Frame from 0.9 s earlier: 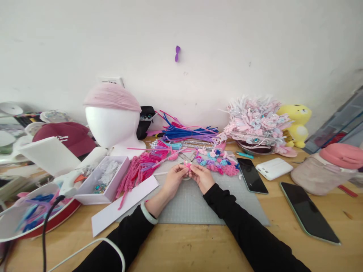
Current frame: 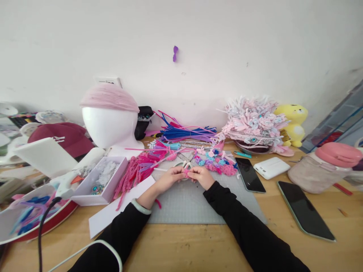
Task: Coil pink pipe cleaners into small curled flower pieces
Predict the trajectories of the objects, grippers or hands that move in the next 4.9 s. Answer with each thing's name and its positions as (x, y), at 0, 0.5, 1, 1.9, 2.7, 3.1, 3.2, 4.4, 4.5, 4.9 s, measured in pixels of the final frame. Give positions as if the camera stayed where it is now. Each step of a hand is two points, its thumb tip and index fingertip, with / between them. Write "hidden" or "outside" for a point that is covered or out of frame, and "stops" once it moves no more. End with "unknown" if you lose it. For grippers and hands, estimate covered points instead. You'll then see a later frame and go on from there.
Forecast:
left hand: (187, 175)/(186, 179) (188, 170)/(186, 168) (187, 169)/(187, 171) (186, 170)/(185, 170) (184, 167)/(185, 167) (184, 167)/(184, 167) (184, 167)/(183, 167) (186, 169)/(187, 167) stops
right hand: (186, 174)/(189, 178) (187, 170)/(187, 172) (192, 163)/(190, 166) (191, 166)/(190, 168) (189, 169)/(182, 166) (188, 169)/(185, 170) (188, 170)/(184, 170) (188, 168)/(188, 171) (188, 169)/(189, 171) (186, 173)/(185, 176)

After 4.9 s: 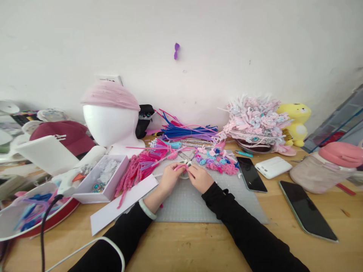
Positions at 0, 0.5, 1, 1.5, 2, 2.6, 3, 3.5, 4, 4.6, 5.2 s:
right hand: (188, 171)/(187, 175) (187, 167)/(189, 172) (186, 173)/(189, 178) (191, 166)/(189, 163) (191, 164)/(191, 163) (193, 170)/(187, 170) (190, 165)/(190, 171) (192, 171)/(192, 174) (190, 172)/(191, 178) (189, 170)/(191, 176) (191, 168)/(192, 175)

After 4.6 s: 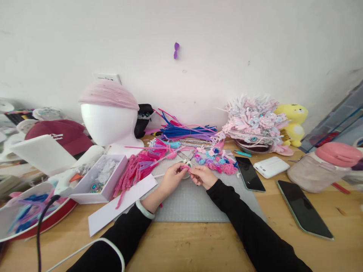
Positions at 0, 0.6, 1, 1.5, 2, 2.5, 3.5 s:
left hand: (188, 169)/(189, 168) (189, 169)/(190, 168) (189, 169)/(189, 171) (184, 163)/(187, 168) (188, 166)/(188, 169) stops
right hand: (188, 169)/(191, 175) (191, 168)/(191, 174) (191, 171)/(189, 174) (195, 167)/(191, 166) (190, 168)/(190, 170) (191, 167)/(190, 169) (194, 168)/(193, 172)

